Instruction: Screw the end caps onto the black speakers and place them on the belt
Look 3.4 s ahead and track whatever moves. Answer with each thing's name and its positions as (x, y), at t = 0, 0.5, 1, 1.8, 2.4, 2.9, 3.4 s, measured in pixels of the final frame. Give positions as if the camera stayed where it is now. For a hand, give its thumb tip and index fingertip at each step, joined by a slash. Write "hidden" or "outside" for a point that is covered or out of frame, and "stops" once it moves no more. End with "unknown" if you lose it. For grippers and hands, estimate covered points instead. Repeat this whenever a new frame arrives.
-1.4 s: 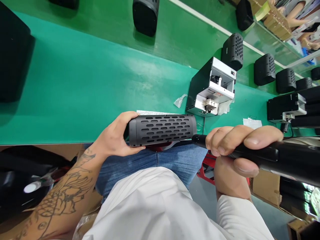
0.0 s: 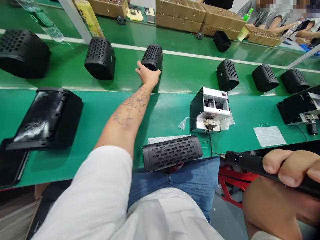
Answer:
black electric screwdriver: (256, 139) (244, 164) (225, 207) (211, 194) (262, 117) (261, 128) (252, 121)
black perforated speaker: (152, 59) (112, 116) (111, 120) stops
left hand: (160, 70)/(144, 66) (117, 134)/(86, 115) (132, 156)/(94, 136) (160, 166)/(155, 144) (159, 164)/(152, 145) stops

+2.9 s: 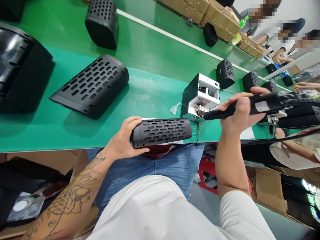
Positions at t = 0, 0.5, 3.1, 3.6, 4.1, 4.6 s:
black electric screwdriver: (245, 108) (237, 105) (173, 130) (240, 97) (247, 105) (249, 141)
black perforated speaker: (162, 132) (162, 132) hidden (171, 145) (160, 131) (160, 131)
right hand: (246, 96)/(253, 92) (236, 92)/(240, 92) (137, 161)/(136, 112) (247, 86)/(247, 87) (233, 100)/(239, 92) (234, 141)/(253, 125)

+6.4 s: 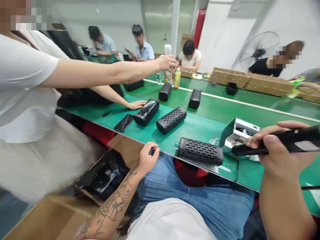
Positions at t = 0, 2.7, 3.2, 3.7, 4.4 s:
black electric screwdriver: (280, 143) (273, 168) (268, 165) (264, 159) (283, 168)
right hand: (261, 135)/(284, 127) (292, 162)/(277, 160) (286, 156)/(273, 159) (286, 156)/(271, 151) (310, 158)/(283, 154)

